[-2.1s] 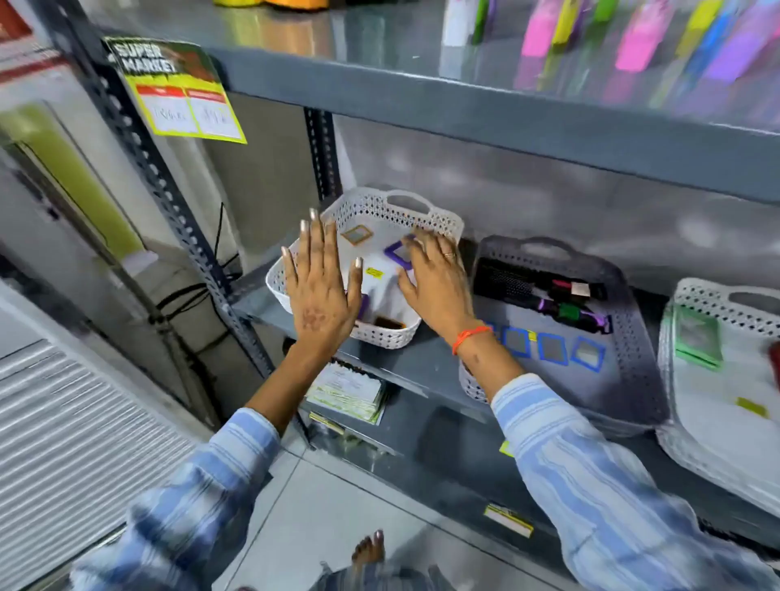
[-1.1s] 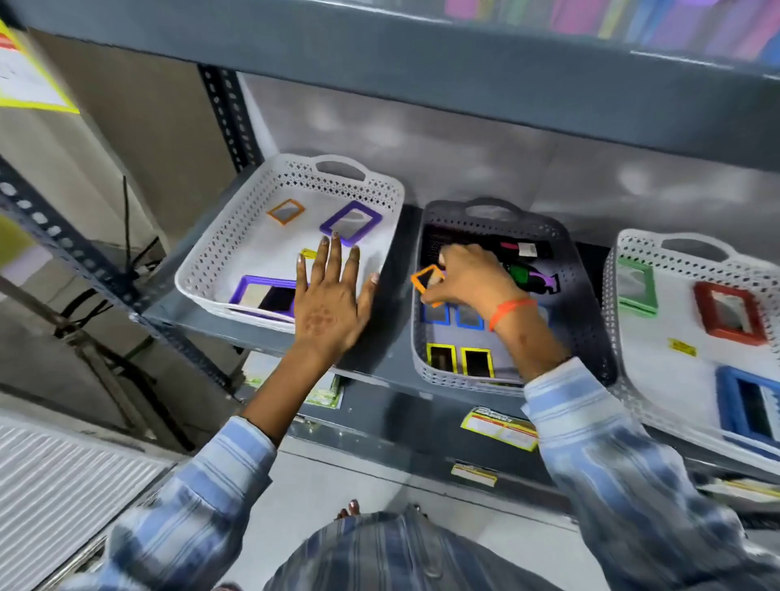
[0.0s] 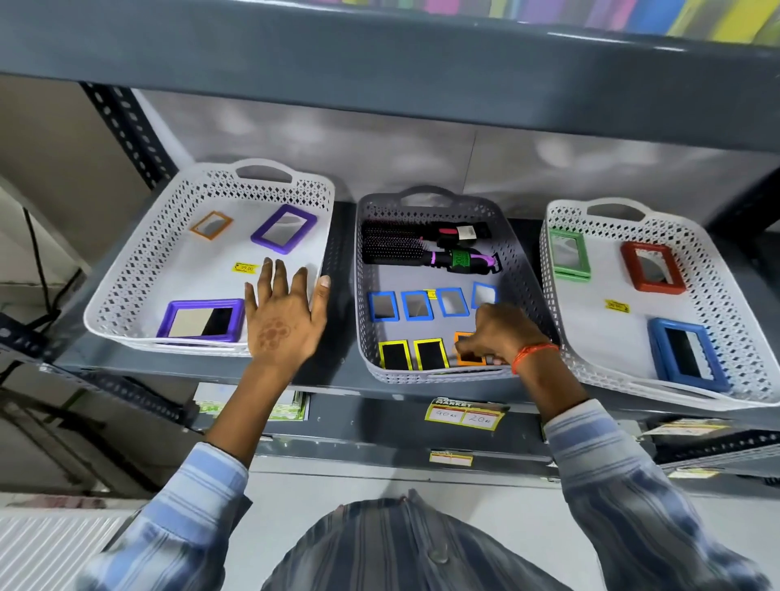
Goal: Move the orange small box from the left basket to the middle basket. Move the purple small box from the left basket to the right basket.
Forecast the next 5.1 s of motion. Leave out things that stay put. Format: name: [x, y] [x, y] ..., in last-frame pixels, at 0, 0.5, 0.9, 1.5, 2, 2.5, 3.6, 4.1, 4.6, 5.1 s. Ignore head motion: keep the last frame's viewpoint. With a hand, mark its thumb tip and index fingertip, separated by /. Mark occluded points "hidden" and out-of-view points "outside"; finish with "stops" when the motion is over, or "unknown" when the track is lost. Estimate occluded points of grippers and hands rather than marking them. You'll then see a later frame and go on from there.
small orange-framed mirror box: [211, 225] [211, 225] [211, 225] [210, 221] [364, 244] [500, 337] [505, 345] stops
purple-framed mirror box: [201, 320] [201, 320] [201, 320] [201, 320] [201, 320] [201, 320] [201, 320] [193, 315] [340, 226] [592, 280]
left hand: [323, 282]/[300, 265] [221, 278]/[189, 259] [207, 283]/[172, 261] [213, 285]/[177, 259] [330, 274]/[300, 245] [356, 286]/[329, 256] [174, 316]/[129, 285] [168, 321]/[127, 290] [315, 273]/[284, 232] [433, 297]/[408, 256]
right hand: [452, 341]/[483, 337] [259, 254]/[280, 254] [228, 219]/[227, 221] [217, 237]/[227, 217] [363, 265]/[385, 259] [490, 341]/[515, 323] [234, 301]/[251, 278] [226, 333]/[235, 302] [359, 264]/[385, 227] [572, 304]/[600, 288]

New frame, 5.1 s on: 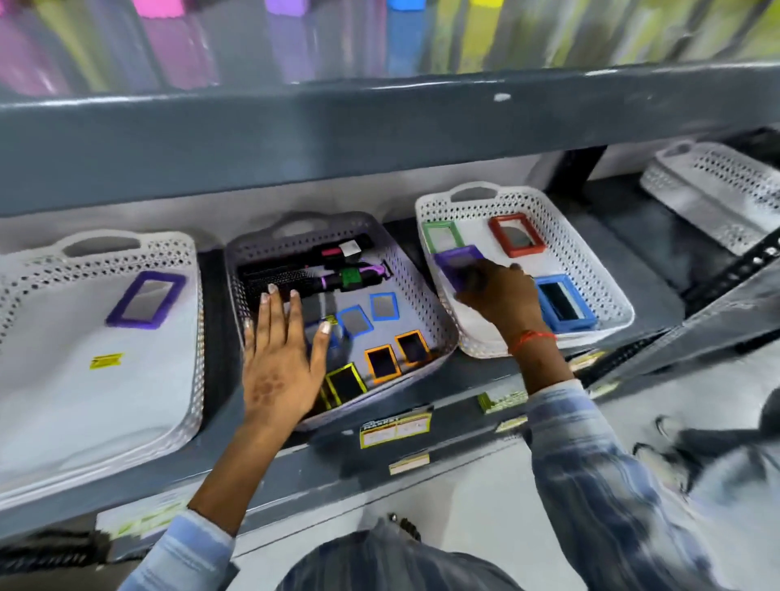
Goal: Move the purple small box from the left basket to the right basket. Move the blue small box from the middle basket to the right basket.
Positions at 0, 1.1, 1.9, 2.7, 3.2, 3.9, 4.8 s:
purple-framed mirror box: [463, 268] [474, 315] stops
purple-framed mirror box: [146, 300] [146, 300] [151, 290] [127, 281] [419, 256] [468, 305] [474, 305]
left hand: [325, 330]/[289, 294] [196, 336]/[147, 309] [71, 389]/[5, 374] [113, 371]/[43, 350] [324, 327]/[278, 293] [331, 331]/[286, 300] [324, 358]/[286, 321]
right hand: [457, 292]/[477, 270] [263, 281]/[271, 255] [112, 341]/[115, 315] [142, 314]/[153, 280] [407, 290]/[425, 284] [461, 322]/[471, 326] [383, 352]/[370, 344]

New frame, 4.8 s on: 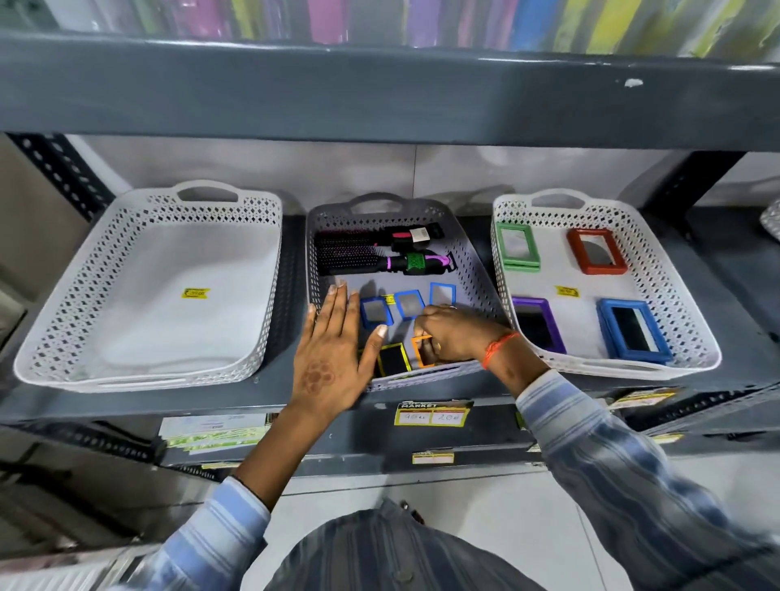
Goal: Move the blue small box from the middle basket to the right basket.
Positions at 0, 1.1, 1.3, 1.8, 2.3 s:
left hand: [380, 329]/[350, 288] [379, 330]/[352, 289] [381, 331]/[353, 290] [449, 367]/[444, 331] [426, 374]/[427, 368]
right hand: [434, 339]/[421, 328] [449, 311]/[441, 279] [455, 310]/[441, 280] [518, 317]/[518, 277] [585, 357]/[568, 339]

